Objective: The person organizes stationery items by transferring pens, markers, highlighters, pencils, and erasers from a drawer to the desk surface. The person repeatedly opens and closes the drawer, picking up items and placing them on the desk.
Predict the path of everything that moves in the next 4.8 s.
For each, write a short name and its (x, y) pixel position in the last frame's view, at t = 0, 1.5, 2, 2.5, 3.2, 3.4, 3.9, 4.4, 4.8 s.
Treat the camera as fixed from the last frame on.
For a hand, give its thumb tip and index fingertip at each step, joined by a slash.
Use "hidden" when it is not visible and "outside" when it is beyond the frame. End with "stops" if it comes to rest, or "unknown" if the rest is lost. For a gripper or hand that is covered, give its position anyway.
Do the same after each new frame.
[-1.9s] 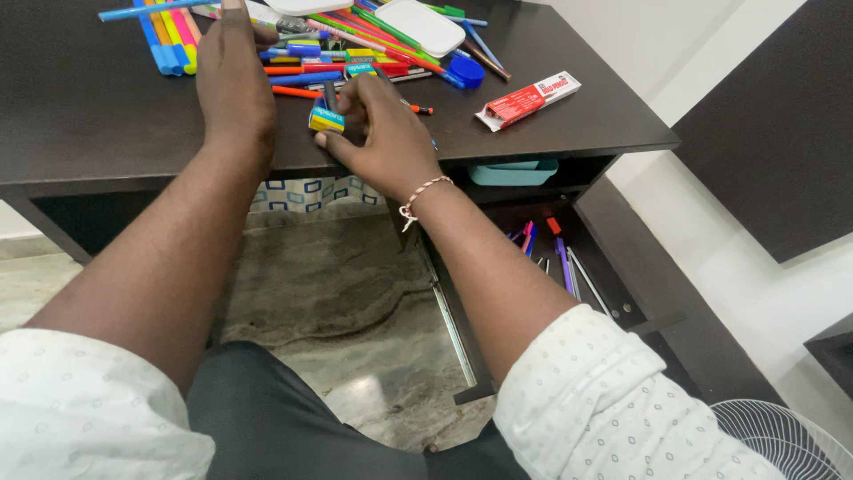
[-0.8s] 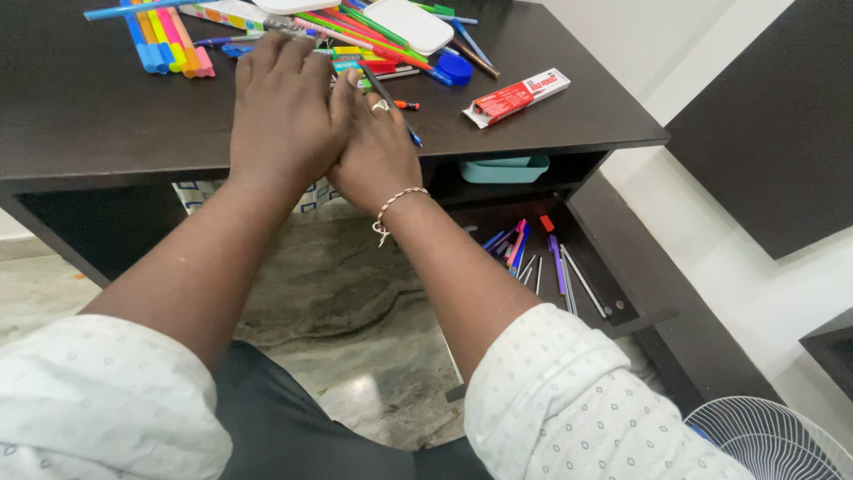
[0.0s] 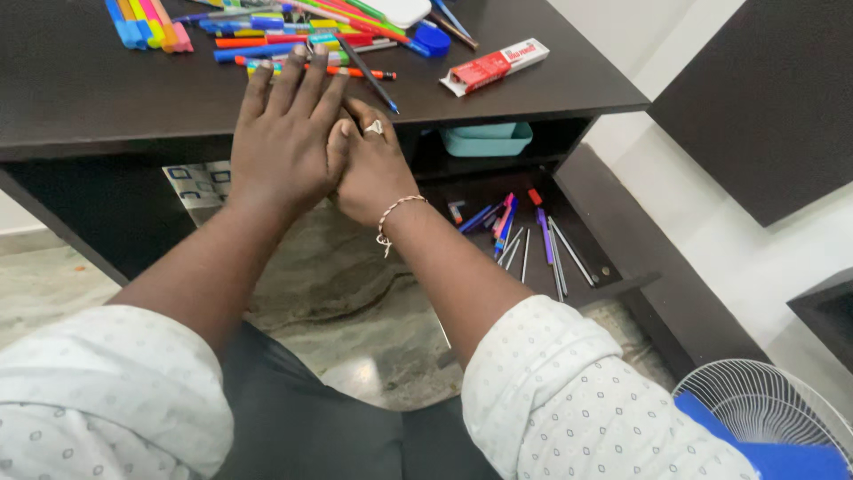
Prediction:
blue marker pen: (476, 219) (476, 219) (476, 219) (473, 232) (485, 231) (481, 232) (471, 231) (490, 261) (493, 232)
left hand: (346, 126)/(338, 70) (482, 290)/(490, 234) (474, 270)/(474, 259) (469, 258)/(469, 258) (476, 257)/(475, 253) (476, 257)/(475, 254) (475, 273)/(476, 269) (470, 263)/(469, 260) (477, 255)/(472, 248)
right hand: (326, 157)/(321, 107) (487, 307)/(510, 271) (487, 300)/(507, 277) (491, 300)/(506, 289) (498, 293)/(512, 291) (501, 288)/(512, 281) (498, 302)/(508, 289) (487, 311)/(503, 299) (491, 309)/(509, 295)

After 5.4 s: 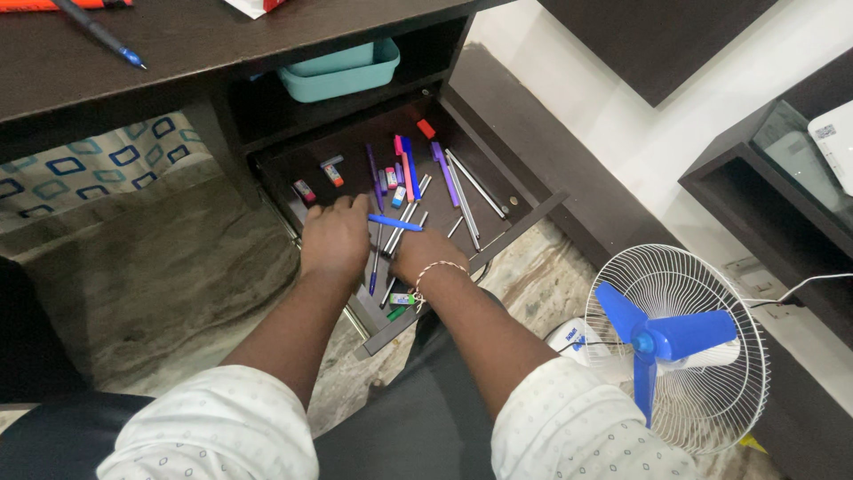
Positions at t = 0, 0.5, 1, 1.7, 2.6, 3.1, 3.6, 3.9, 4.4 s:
blue marker pen: (393, 223) (395, 216) (395, 213) (386, 209) (340, 201) outside outside outside outside
silver and black striped pencil: hidden hidden hidden (417, 191) (427, 166) (412, 146) outside outside outside
left hand: (357, 223)/(359, 212) (357, 222)/(358, 214) (356, 224)/(359, 215) (359, 239)/(359, 233) (282, 228)/(297, 183) outside outside outside outside
right hand: (398, 267)/(408, 255) (390, 282)/(406, 260) (398, 236)/(419, 228) (413, 201)/(416, 198) (434, 188)/(429, 200) (404, 177)/(411, 181) (131, 15)/outside outside outside

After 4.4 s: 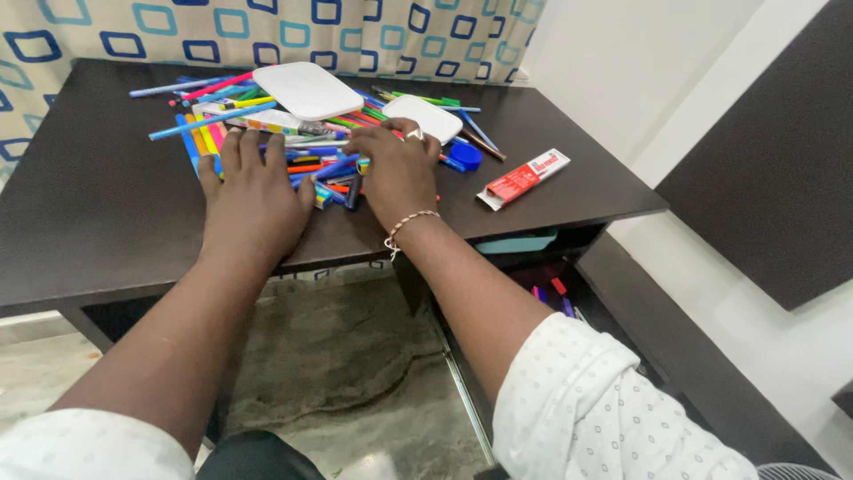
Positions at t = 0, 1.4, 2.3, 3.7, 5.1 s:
blue marker pen: (333, 167) (319, 180) stops
left hand: (309, 182)/(274, 137) (322, 171)/(303, 153) (326, 166)/(303, 150) (462, 340)/(462, 295) (502, 381)/(498, 364)
right hand: (377, 163)/(349, 152) (360, 165)/(356, 166) (352, 183)/(355, 192) (474, 344)/(467, 316) (537, 392)/(531, 376)

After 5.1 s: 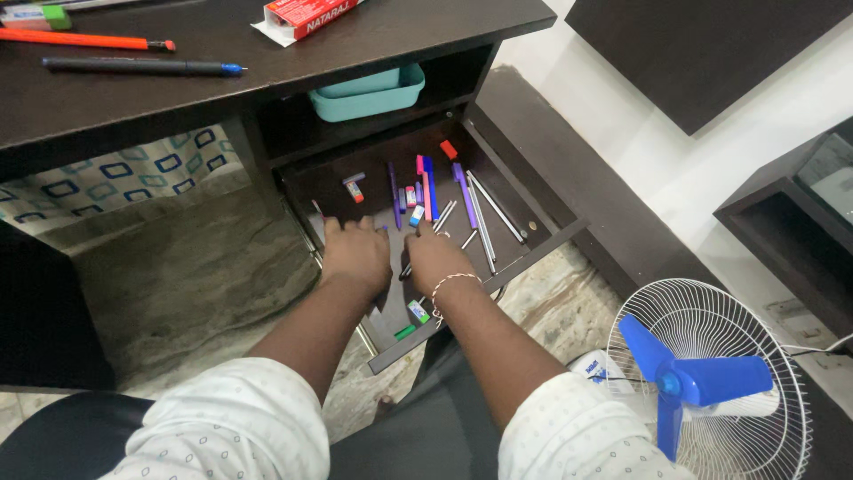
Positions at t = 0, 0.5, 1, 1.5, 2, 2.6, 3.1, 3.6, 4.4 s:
clear ballpoint pen with blue cap: (385, 231) (388, 233) (398, 226) (397, 212) (387, 221) (337, 211) (32, 15) outside outside
silver and black striped pencil: (437, 227) (442, 235) (439, 223) (430, 214) (410, 200) (364, 193) (160, 54) outside outside
left hand: (377, 260)/(375, 243) (382, 263)/(371, 252) (387, 253)/(374, 238) (383, 241)/(371, 229) (384, 250)/(370, 243) (301, 227)/(327, 197) outside outside outside
right hand: (420, 263)/(414, 248) (414, 257)/(410, 252) (414, 248)/(408, 236) (412, 238)/(406, 223) (401, 238)/(400, 225) (382, 213)/(371, 180) (272, 100)/(243, 63) outside outside

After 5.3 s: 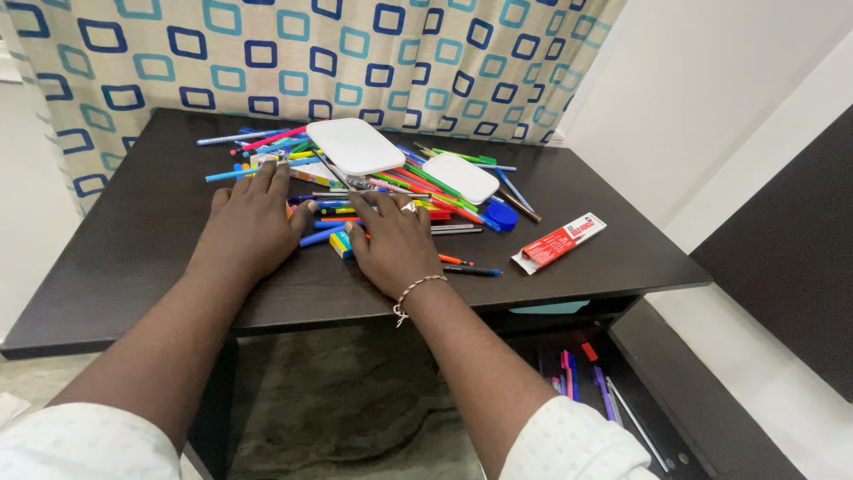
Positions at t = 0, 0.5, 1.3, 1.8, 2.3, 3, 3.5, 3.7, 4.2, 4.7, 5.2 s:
silver and black striped pencil: (548, 446) (548, 446) (548, 446) (548, 446) (548, 446) (548, 446) (548, 446) (548, 446) (565, 445) (550, 467) (553, 479)
left hand: (311, 206)/(279, 164) (315, 209)/(279, 167) (317, 208)/(286, 168) (330, 214)/(302, 173) (410, 244)/(406, 206) (612, 386)/(617, 340) (536, 442)/(533, 401) (545, 449)/(540, 395) (536, 448)/(531, 424) (531, 444)/(531, 427) (526, 438)/(525, 425)
right hand: (351, 229)/(354, 196) (362, 231)/(357, 214) (351, 223)/(352, 201) (362, 229)/(365, 204) (406, 275)/(415, 236) (607, 388)/(620, 351) (562, 451)/(581, 414) (549, 460)/(577, 419) (563, 477)/(577, 443) (584, 456)/(576, 447) (584, 460)/(577, 451)

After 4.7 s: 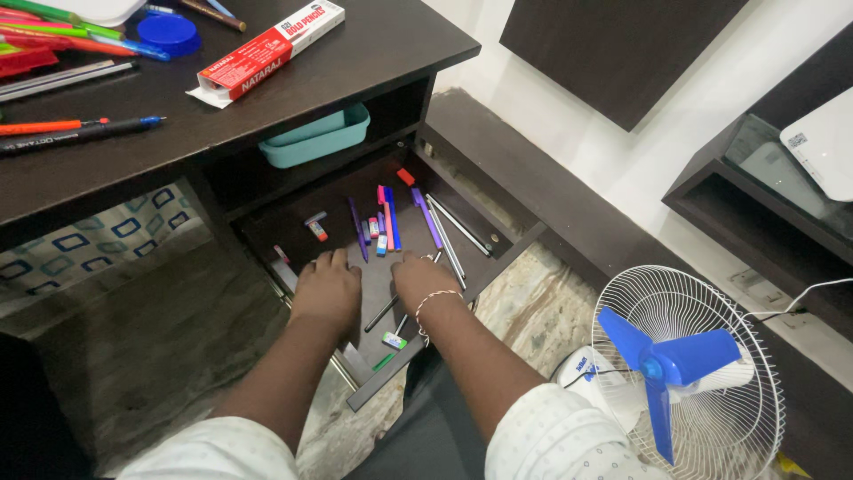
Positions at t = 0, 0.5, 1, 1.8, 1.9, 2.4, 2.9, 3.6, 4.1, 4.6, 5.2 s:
silver and black striped pencil: (392, 303) (397, 312) (396, 315) (388, 300) (387, 299) (386, 295) (383, 288) (354, 267) (192, 168) outside outside
small yellow and teal eraser: hidden hidden hidden hidden hidden hidden hidden (316, 266) (75, 154) outside outside
left hand: (349, 294)/(349, 277) (348, 290)/(347, 277) (346, 302)/(345, 281) (349, 295)/(350, 282) (348, 298)/(350, 283) (350, 302)/(356, 280) (356, 293)/(360, 275) (313, 287)/(321, 256) (107, 202)/(109, 137) outside outside
right hand: (408, 281)/(403, 276) (410, 285)/(405, 279) (405, 282)/(407, 277) (390, 288)/(396, 280) (388, 287)/(394, 278) (400, 287)/(396, 283) (397, 285)/(392, 278) (378, 272)/(377, 268) (268, 201)/(264, 180) outside outside

